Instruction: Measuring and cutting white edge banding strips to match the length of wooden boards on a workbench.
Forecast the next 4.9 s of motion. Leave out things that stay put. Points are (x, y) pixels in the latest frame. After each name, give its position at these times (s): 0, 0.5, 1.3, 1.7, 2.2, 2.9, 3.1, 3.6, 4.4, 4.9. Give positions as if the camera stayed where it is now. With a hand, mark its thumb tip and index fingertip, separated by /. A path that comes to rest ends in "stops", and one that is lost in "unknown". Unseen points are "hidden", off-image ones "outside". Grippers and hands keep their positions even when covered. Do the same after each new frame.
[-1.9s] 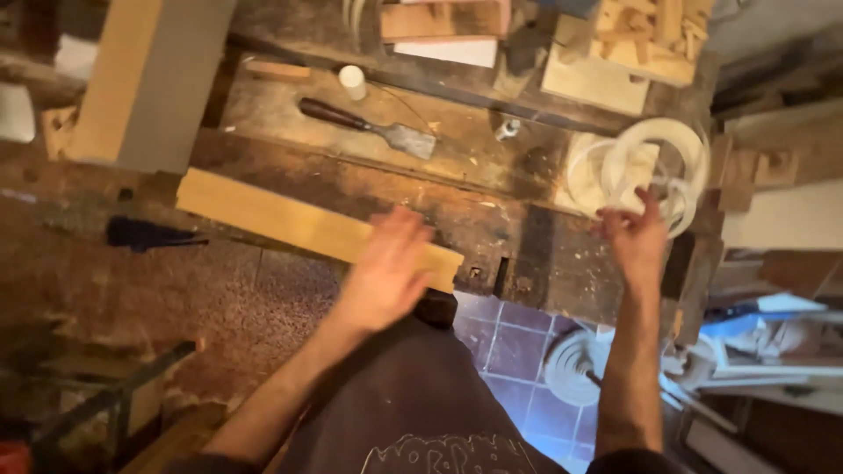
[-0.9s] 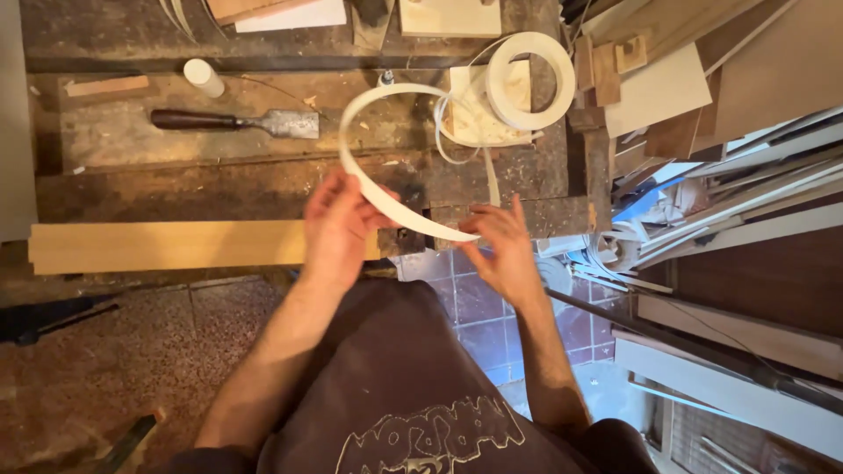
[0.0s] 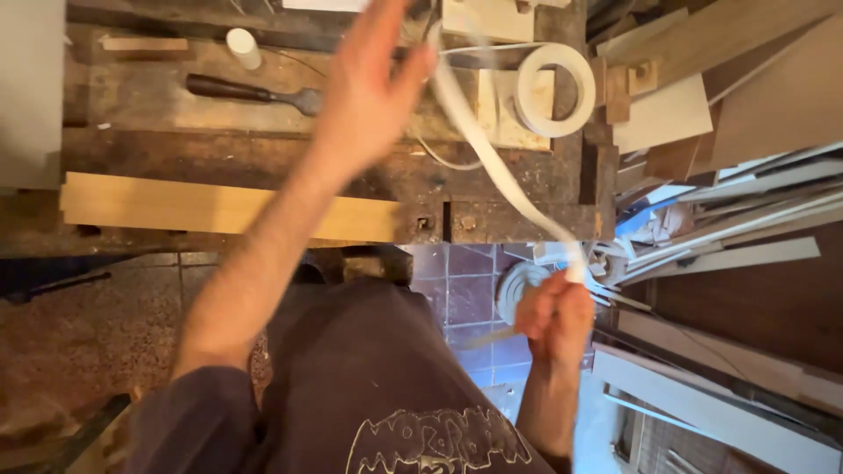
roll of white edge banding: (555, 90) (503, 77) (531, 85) (472, 81) (436, 104) (475, 98) (480, 94) (498, 88) (484, 87) (509, 82)
narrow wooden board: (232, 194) (232, 194) (232, 194) (232, 194) (232, 194) (232, 194) (232, 194) (244, 192) (247, 170) (248, 170)
left hand: (431, 44)/outside (321, 272)/(328, 246) (149, 244)/(137, 234) (250, 271)/(244, 264) (60, 199)/(42, 200) (72, 171)/(57, 174) (65, 165)/(46, 174) (57, 159)/(46, 169) (72, 141)/(61, 152) (77, 145)/(69, 147)
right hand: (571, 285)/(548, 286) (740, 291)/(756, 247) (520, 283)/(508, 308) (293, 292)/(300, 294) (386, 232)/(391, 234) (393, 206)/(408, 205) (391, 207)/(406, 210) (396, 193)/(409, 206) (399, 165)/(410, 173) (406, 161)/(417, 165)

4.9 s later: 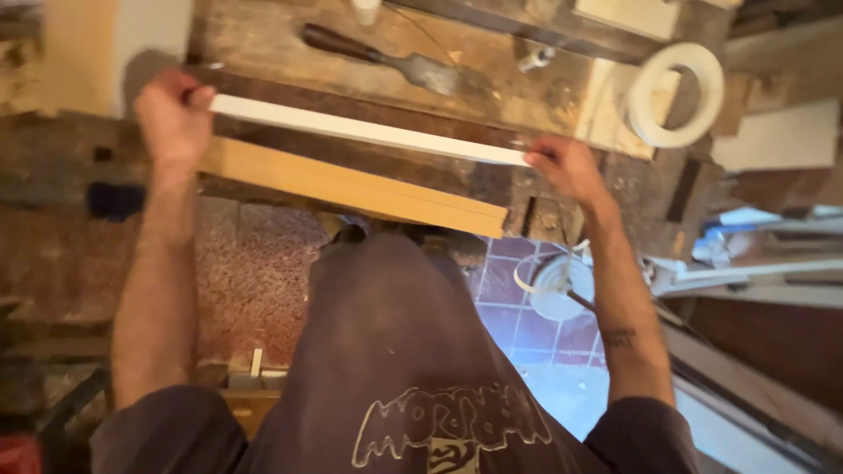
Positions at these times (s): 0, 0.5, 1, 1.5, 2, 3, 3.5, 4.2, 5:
roll of white edge banding: (676, 95) (696, 94) (712, 96) (824, 140) (809, 150) (703, 120) (694, 121) (644, 101) (673, 89)
white edge banding strip: hidden hidden hidden hidden (564, 150) (509, 145) stops
left hand: (205, 89)/(199, 90) (200, 95)/(200, 100) (200, 77)/(199, 77) (707, 270)/(699, 255) (709, 258)/(697, 260) (643, 269)/(639, 261) (352, 128)/(354, 134) (208, 98)/(198, 108) (210, 105)/(198, 107)
right hand: (526, 155)/(533, 161) (529, 158)/(531, 167) (563, 156)/(563, 165) (722, 267)/(704, 266) (717, 260)/(727, 259) outside (527, 187)/(531, 191) (521, 162)/(523, 164) (525, 161)/(526, 168)

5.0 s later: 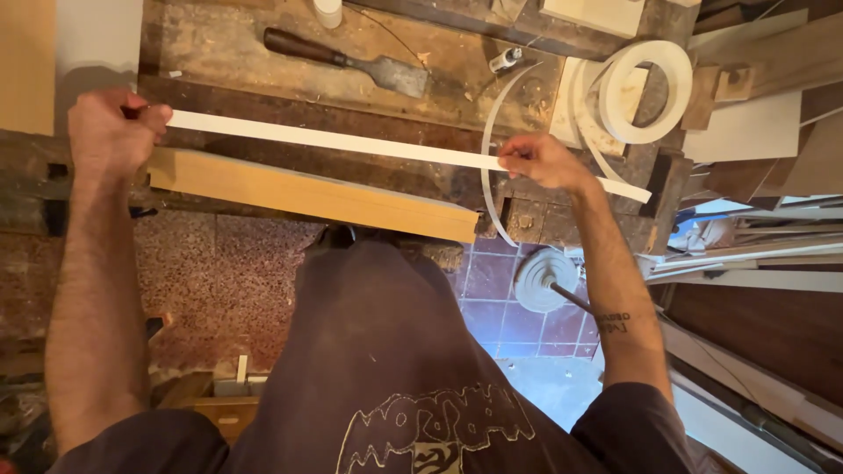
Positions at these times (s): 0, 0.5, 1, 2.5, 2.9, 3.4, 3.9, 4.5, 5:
roll of white edge banding: (644, 91) (651, 89) (728, 105) (765, 138) (665, 125) (616, 118) (625, 101) (642, 92) (661, 98)
left hand: (171, 113)/(158, 115) (170, 116)/(161, 116) (560, 205)/(606, 175) (647, 289)/(637, 252) (321, 131)/(327, 137) (177, 106)/(156, 114) (173, 104)/(157, 116) (169, 110)/(156, 110) (164, 87)/(134, 93)
right hand: (501, 163)/(503, 170) (497, 163)/(503, 172) (697, 286)/(683, 278) (648, 260)/(659, 240) (527, 195)/(534, 207) (480, 164)/(500, 184) (487, 158)/(506, 175) (493, 161)/(498, 173) (534, 170)/(542, 193)

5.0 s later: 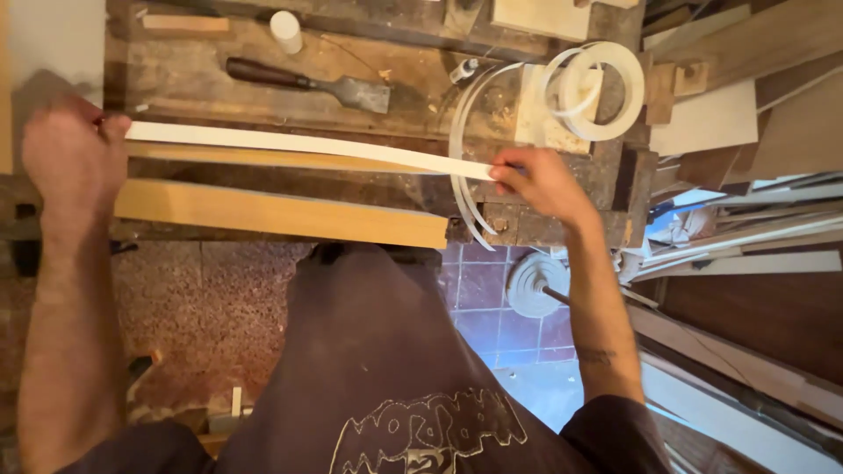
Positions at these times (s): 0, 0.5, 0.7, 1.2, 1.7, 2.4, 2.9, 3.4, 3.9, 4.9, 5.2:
roll of white edge banding: (599, 91) (686, 114) (684, 113) (697, 115) (662, 109) (645, 112) (580, 100) (525, 82) (556, 80) (554, 94) (544, 96)
white edge banding strip: hidden hidden hidden (462, 155) (512, 126) (479, 126) stops
left hand: (126, 119)/(96, 127) (628, 321)/(622, 315) (606, 262)/(596, 268) (643, 284)/(630, 282) (539, 227)/(536, 229) (472, 215)/(476, 214) (134, 129)/(132, 143) (54, 109)/(77, 79) (66, 112)/(90, 101) (123, 144)/(132, 136) (118, 146)/(124, 141)
right hand: (489, 169)/(499, 190) (651, 330)/(632, 323) (613, 276)/(629, 280) (626, 294)/(634, 282) (756, 340)/(742, 338) (529, 250)/(531, 244) (453, 160)/(476, 160) (613, 130)/(623, 154) (523, 274)/(497, 290) (448, 164)/(468, 177) (447, 163)/(467, 179)

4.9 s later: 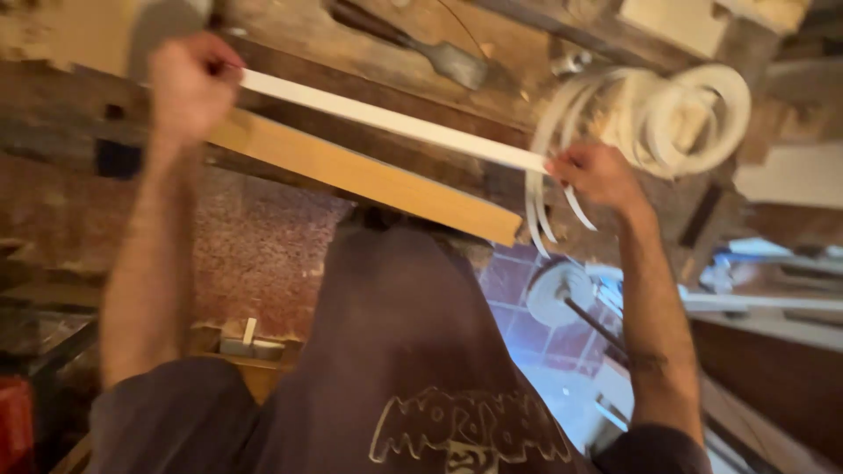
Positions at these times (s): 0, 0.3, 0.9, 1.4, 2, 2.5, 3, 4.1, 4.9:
roll of white edge banding: (702, 118) (690, 119) (698, 113) (709, 109) (727, 118) (800, 155) (805, 164) (807, 165) (706, 137)
left hand: (234, 70)/(244, 64) (227, 71)/(234, 67) (233, 78)/(227, 67) (235, 80)/(235, 73) (230, 64)/(227, 63) (686, 212)/(753, 187) (712, 321)/(736, 317) (671, 336)/(660, 317) (246, 71)/(238, 86)
right hand: (547, 164)/(563, 182) (545, 162)/(559, 183) (550, 165)/(558, 181) (549, 167)/(556, 178) (573, 174)/(578, 193) (782, 357)/(770, 346) (730, 351)/(728, 357) (657, 316)/(673, 310) (560, 166)/(574, 190)

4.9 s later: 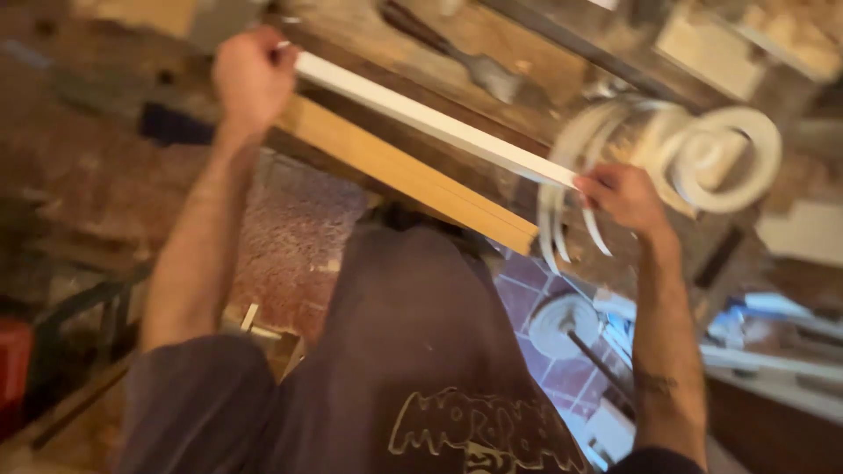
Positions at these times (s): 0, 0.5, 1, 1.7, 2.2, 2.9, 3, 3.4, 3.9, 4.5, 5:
roll of white edge banding: (726, 159) (715, 144) (727, 146) (824, 168) outside (830, 195) (827, 197) (777, 181) (700, 157) (707, 144) (730, 145)
white edge banding strip: hidden hidden hidden hidden (599, 165) (586, 125) (573, 137) stops
left hand: (289, 46)/(279, 59) (289, 44)/(279, 48) (282, 53)/(278, 57) (694, 280)/(707, 256) (760, 320)/(743, 308) (612, 278)/(621, 278) (637, 295)/(642, 282) (575, 246)/(570, 243) (290, 54)/(282, 63) (290, 46)/(282, 48) (283, 51)/(277, 54)
right hand: (577, 177)/(588, 203) (566, 174)/(579, 198) (571, 184)/(571, 196) (722, 293)/(696, 290) (737, 316)/(727, 316) (831, 407)/(813, 392) (748, 357)/(745, 337) (578, 252)/(592, 237) (570, 180)/(577, 198) (569, 183)/(576, 203) (568, 183)/(569, 197)

